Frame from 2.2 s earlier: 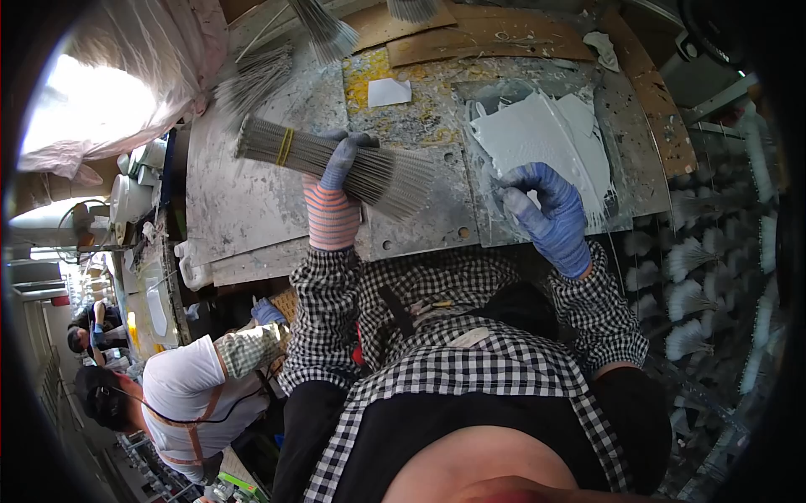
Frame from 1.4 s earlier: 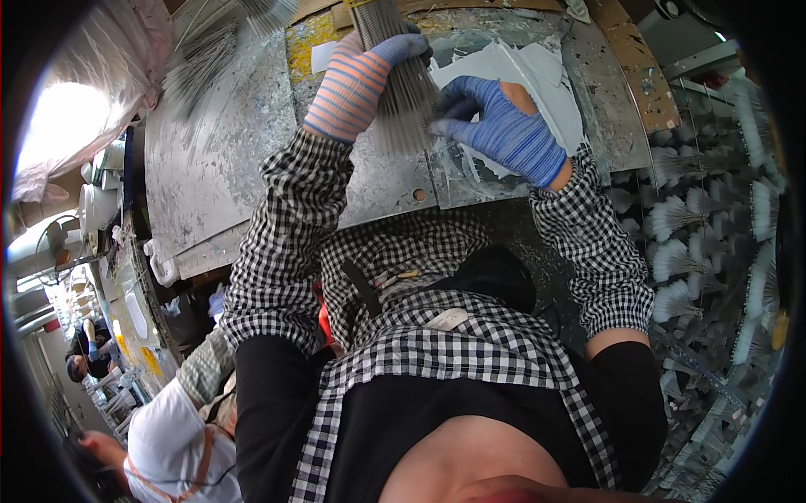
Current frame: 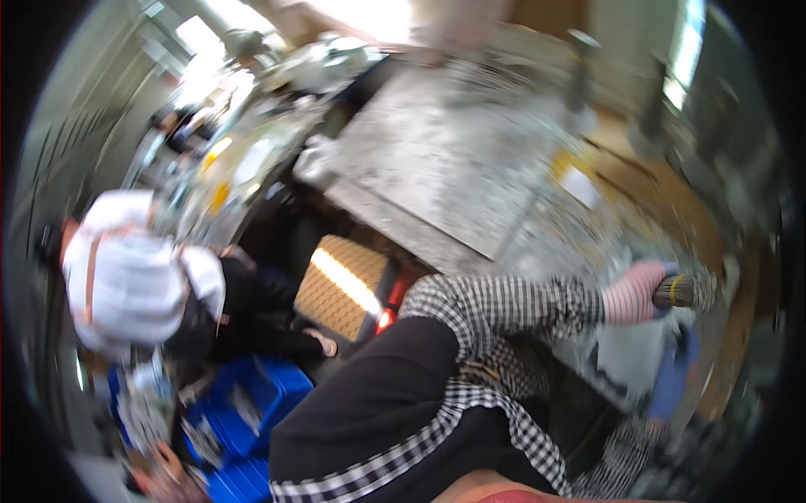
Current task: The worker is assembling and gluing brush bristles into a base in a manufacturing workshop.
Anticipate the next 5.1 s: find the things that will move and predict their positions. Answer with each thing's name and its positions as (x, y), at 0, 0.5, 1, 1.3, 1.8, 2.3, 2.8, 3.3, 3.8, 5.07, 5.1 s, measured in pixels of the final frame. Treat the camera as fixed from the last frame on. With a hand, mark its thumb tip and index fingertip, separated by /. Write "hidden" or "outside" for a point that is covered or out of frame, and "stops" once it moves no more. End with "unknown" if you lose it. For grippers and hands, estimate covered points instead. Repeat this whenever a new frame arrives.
grey bristle bundle with yellow rubber band: (667, 292) (359, 304) (253, 424) (296, 440) (319, 424) (328, 426) (317, 407) (323, 394) (329, 396) (329, 396) (331, 403)
left hand: (660, 304)/(673, 276) (351, 290)/(372, 279) (253, 402)/(245, 407) (292, 421)/(286, 427) (323, 408)/(314, 416) (329, 408)/(322, 416) (324, 393)/(304, 396) (329, 382)/(314, 387) stops
right hand: (667, 343)/(671, 329) (549, 300)/(546, 286) (211, 333)/(205, 329) (193, 311)/(174, 303) (168, 233)/(142, 208) (171, 276)/(151, 252) (336, 320)/(315, 307) (368, 316)/(358, 305) (369, 316)/(357, 307) (340, 322)/(333, 316) (322, 325)/(315, 320)

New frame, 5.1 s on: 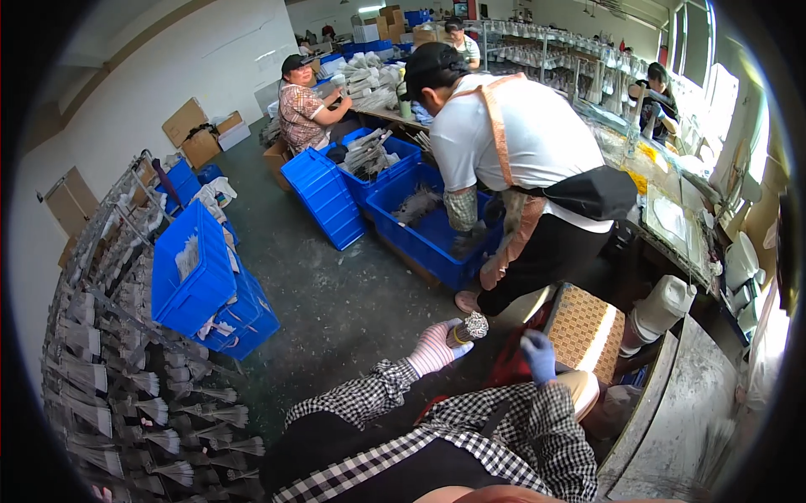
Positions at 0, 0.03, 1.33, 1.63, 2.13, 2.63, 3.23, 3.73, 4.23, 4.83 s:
grey bristle bundle with yellow rubber band: (461, 336) (454, 335) (458, 307) (455, 302) (454, 328) (471, 337) (467, 343) stops
left hand: (475, 342)/(473, 328) (471, 341)/(470, 325) (480, 305)/(472, 295) (479, 305)/(472, 294) (473, 334)/(466, 324) (488, 341)/(482, 331) (478, 348)/(474, 331) (480, 345)/(475, 334) (474, 351)/(469, 333) (476, 351)/(471, 333)
right hand: (523, 340)/(527, 330) (523, 327)/(527, 317) (513, 332)/(522, 308) (520, 312)/(524, 307) (586, 351)/(594, 337) (650, 389)/(667, 369) stops

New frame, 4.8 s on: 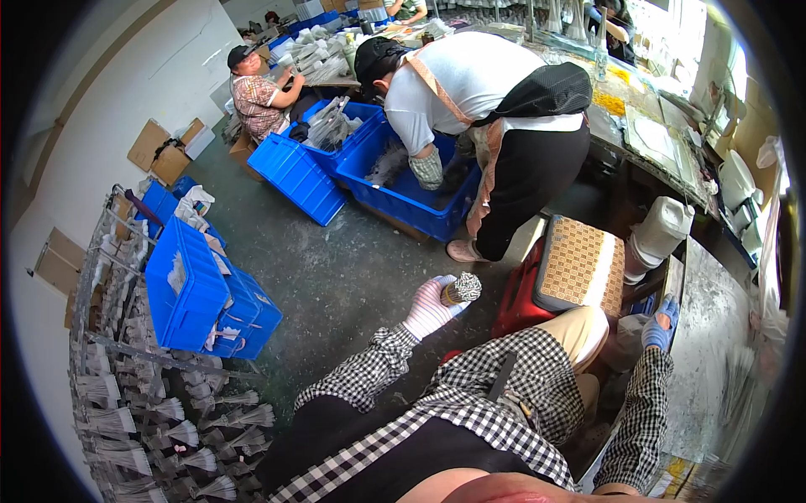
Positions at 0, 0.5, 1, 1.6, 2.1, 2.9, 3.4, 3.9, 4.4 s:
grey bristle bundle with yellow rubber band: (453, 296) (453, 297) (447, 292) (415, 296) (400, 280) (445, 290) (443, 291) (448, 292) (406, 261)
left hand: (467, 301)/(459, 283) (466, 300)/(459, 284) (463, 296)/(455, 280) (434, 299)/(427, 284) (492, 297)/(489, 287) (459, 297)/(452, 278) (459, 296)/(449, 281) (466, 296)/(458, 278) (396, 245)/(411, 243)
right hand: (660, 317)/(671, 293) (659, 318)/(673, 295) (659, 316)/(672, 291) (514, 299)/(515, 293) (511, 366)/(516, 363) (547, 305)/(548, 300) (664, 300)/(671, 276) (665, 318)/(674, 291) (665, 313)/(677, 288)

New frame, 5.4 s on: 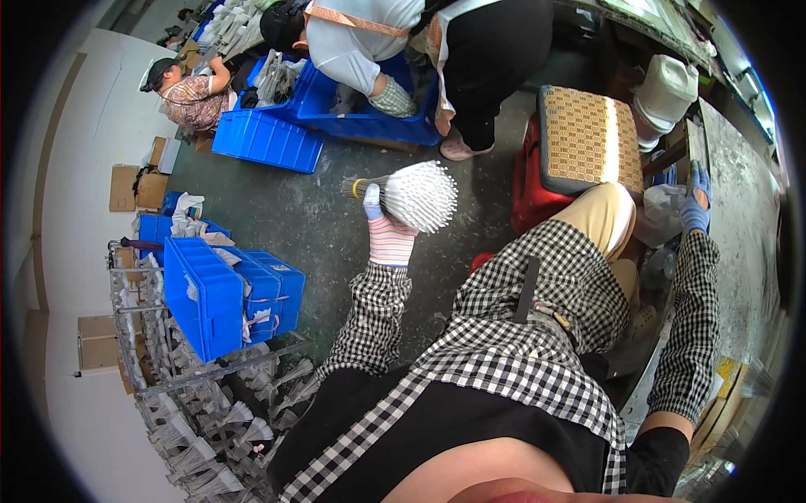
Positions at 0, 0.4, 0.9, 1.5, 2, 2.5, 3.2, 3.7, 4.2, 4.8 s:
grey bristle bundle with yellow rubber band: (393, 194) (395, 203) (418, 213) (438, 201) (441, 203) (445, 207) (446, 213) (441, 213) stops
left hand: (369, 187)/(402, 170) (407, 194)/(395, 182) (439, 213)/(424, 196) (454, 208)/(445, 192) (454, 209)/(444, 193) (461, 215)/(447, 194) (461, 219)/(447, 200) (456, 217)/(444, 197) (451, 223)/(443, 210) (452, 217)/(444, 203)
right hand: (690, 189)/(697, 159) (687, 195)/(696, 166) (687, 192)/(695, 163) (691, 198)/(701, 171) (697, 207)/(702, 178) (698, 213)/(704, 183) (691, 205)/(698, 175) (693, 209)/(700, 180) (693, 206)/(698, 176) (693, 206)/(698, 173)

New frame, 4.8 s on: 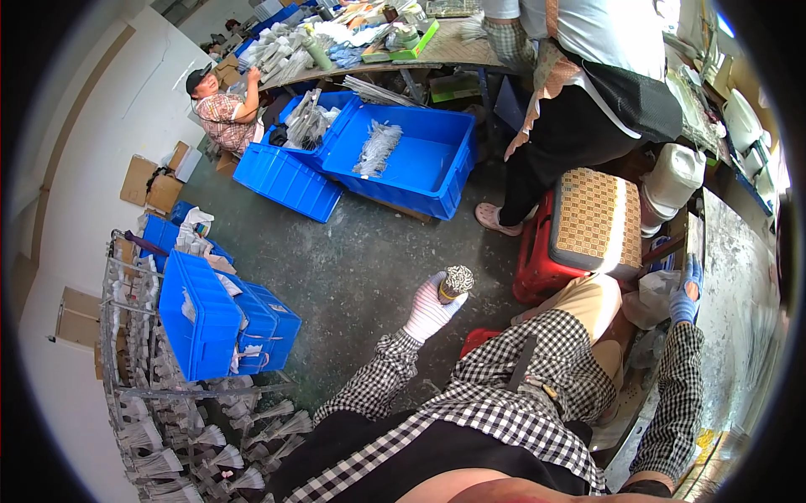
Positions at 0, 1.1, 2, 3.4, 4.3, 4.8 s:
grey bristle bundle with yellow rubber band: (450, 289) (448, 291) (453, 289) (452, 292) (441, 275) (441, 252)
left hand: (462, 290)/(457, 277) (462, 296)/(454, 278) (466, 294)/(458, 277) (465, 299)/(457, 282) (454, 280)/(445, 269) (455, 258)/(450, 246)
right hand: (685, 284)/(692, 253) (686, 285)/(691, 257) (684, 285)/(692, 257) (683, 285)/(690, 256) (678, 296)/(690, 266) (641, 271)/(658, 242)

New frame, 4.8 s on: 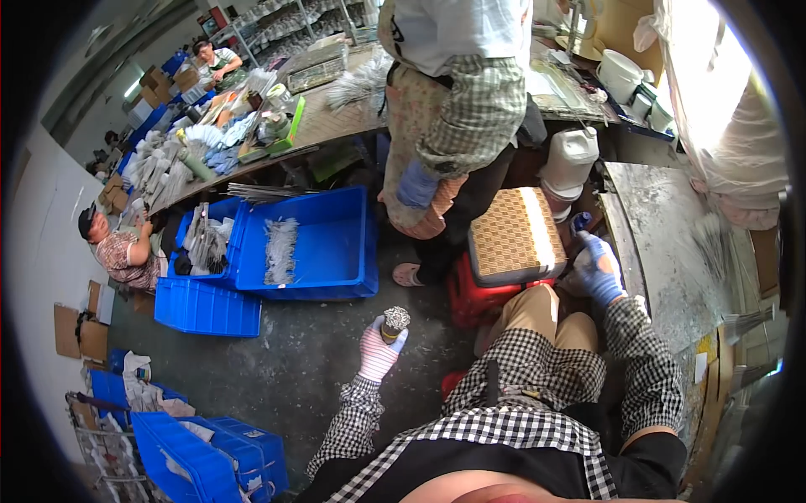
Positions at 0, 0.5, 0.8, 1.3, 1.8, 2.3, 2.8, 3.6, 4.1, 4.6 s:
grey bristle bundle with yellow rubber band: (390, 331) (463, 276) (624, 249) (705, 249) (725, 242) (727, 231) (742, 243) (759, 252) (758, 266) (745, 263)
left hand: (406, 332)/(396, 322) (480, 268)/(475, 246) (634, 261)/(635, 238) (714, 263)/(710, 249) (735, 252)/(728, 244) (740, 232)/(729, 229) (745, 259)/(742, 245) (750, 314)/(758, 302) (728, 373)/(739, 367) (745, 272)/(752, 254)
right hand: (578, 265)/(584, 234) (650, 276)/(646, 265) (701, 329)/(707, 321) (741, 297)/(748, 293) (747, 291)/(744, 288) (753, 281)/(751, 274) (756, 287)/(753, 279) (745, 299)/(741, 293) (746, 302)/(740, 304) (755, 281)/(752, 279)

